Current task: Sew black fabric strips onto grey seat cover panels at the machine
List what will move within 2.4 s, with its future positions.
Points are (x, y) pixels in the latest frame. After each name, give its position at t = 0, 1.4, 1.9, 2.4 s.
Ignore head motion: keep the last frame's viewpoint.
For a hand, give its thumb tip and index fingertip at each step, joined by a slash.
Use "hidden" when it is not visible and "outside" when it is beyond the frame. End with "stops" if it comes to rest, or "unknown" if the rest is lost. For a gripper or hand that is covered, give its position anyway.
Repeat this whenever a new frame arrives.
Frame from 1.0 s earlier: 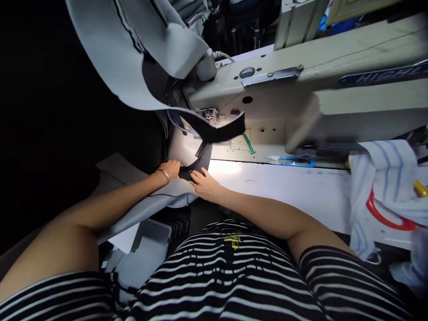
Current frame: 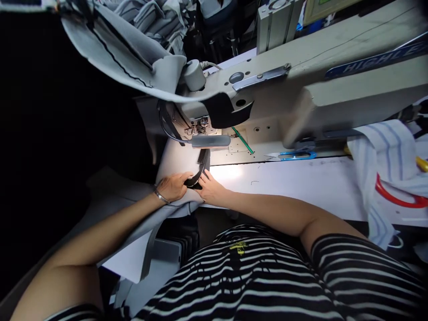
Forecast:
grey seat cover panel: (175, 160) (178, 166) (182, 166) (181, 168)
black fabric strip: (199, 169) (205, 162) stops
left hand: (185, 187)/(193, 182) (202, 172)/(204, 170) (205, 173)/(208, 171) (203, 174)/(208, 172)
right hand: (197, 194)/(192, 190) (199, 193)/(201, 193) (204, 196)/(204, 198) (205, 195)/(207, 198)

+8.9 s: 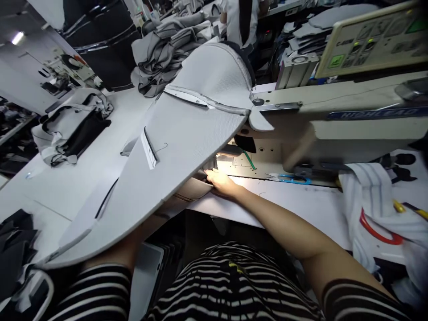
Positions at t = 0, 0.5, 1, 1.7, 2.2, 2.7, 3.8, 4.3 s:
grey seat cover panel: (181, 138) (168, 130) (165, 117) (161, 156) (164, 151) (162, 153) stops
black fabric strip: hidden (201, 166) (193, 172) (167, 221) (173, 221) (173, 221) (184, 213) (187, 208)
right hand: (211, 189)/(204, 182) (204, 185)/(203, 185) (200, 186)/(200, 182) (202, 184)/(201, 183) (204, 186)/(201, 187) (204, 186)/(200, 184) (203, 184)/(202, 183) (205, 181)/(203, 177)

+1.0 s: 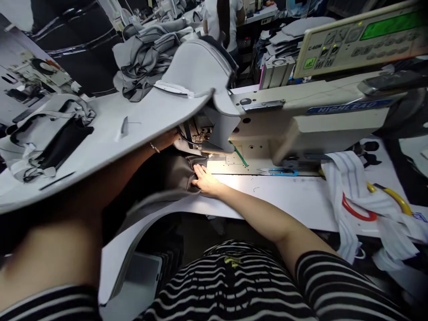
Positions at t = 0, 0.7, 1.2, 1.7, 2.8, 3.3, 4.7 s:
grey seat cover panel: (154, 120) (153, 160) stops
black fabric strip: (187, 174) (165, 226) (171, 226) (171, 226) (182, 216) (184, 211) (190, 207)
right hand: (196, 187)/(195, 183) (197, 185)/(196, 184) (200, 187)/(196, 188) (199, 187)/(196, 185) (198, 185)/(197, 184) (200, 181)/(198, 178) (203, 178)/(197, 173)

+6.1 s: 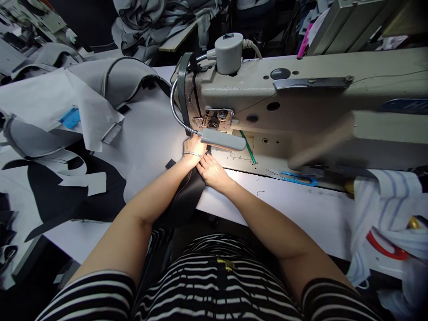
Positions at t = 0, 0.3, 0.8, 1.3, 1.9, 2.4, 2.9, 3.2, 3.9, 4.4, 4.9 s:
grey seat cover panel: (148, 136) (148, 136) (147, 133) (146, 133) (146, 135) (146, 134) (149, 134) (147, 134) (148, 134) (140, 137) (149, 151)
black fabric strip: (185, 196) (184, 197) (175, 205) (176, 205) (181, 200) (184, 197) (183, 204) (180, 211) (188, 212) (187, 210) hidden
left hand: (203, 140)/(204, 140) (204, 141)/(206, 139) (203, 156)/(206, 152) (201, 155)/(207, 152) (202, 151)/(206, 150) (205, 149)/(207, 149) (202, 155)/(201, 156) (202, 159)/(200, 162) (210, 153)/(210, 156) (189, 162)/(188, 162) (195, 170)/(198, 170)
right hand: (200, 171)/(195, 161) (200, 171)/(195, 162) (197, 178)/(193, 171) (198, 177)/(192, 170) (199, 172)/(192, 164) (198, 170)/(197, 167) (199, 184)/(192, 176) (194, 182)/(191, 178) (199, 172)/(193, 168) (195, 203)/(178, 187) (185, 200)/(186, 197)

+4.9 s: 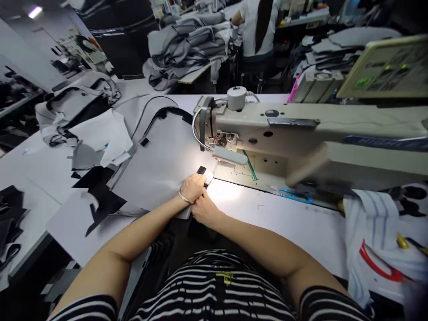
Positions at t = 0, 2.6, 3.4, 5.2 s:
grey seat cover panel: (164, 160) (170, 151) (168, 142) (174, 124)
left hand: (201, 181)/(203, 182) (202, 185)/(205, 187) (209, 175)/(211, 174) (211, 158)/(212, 160)

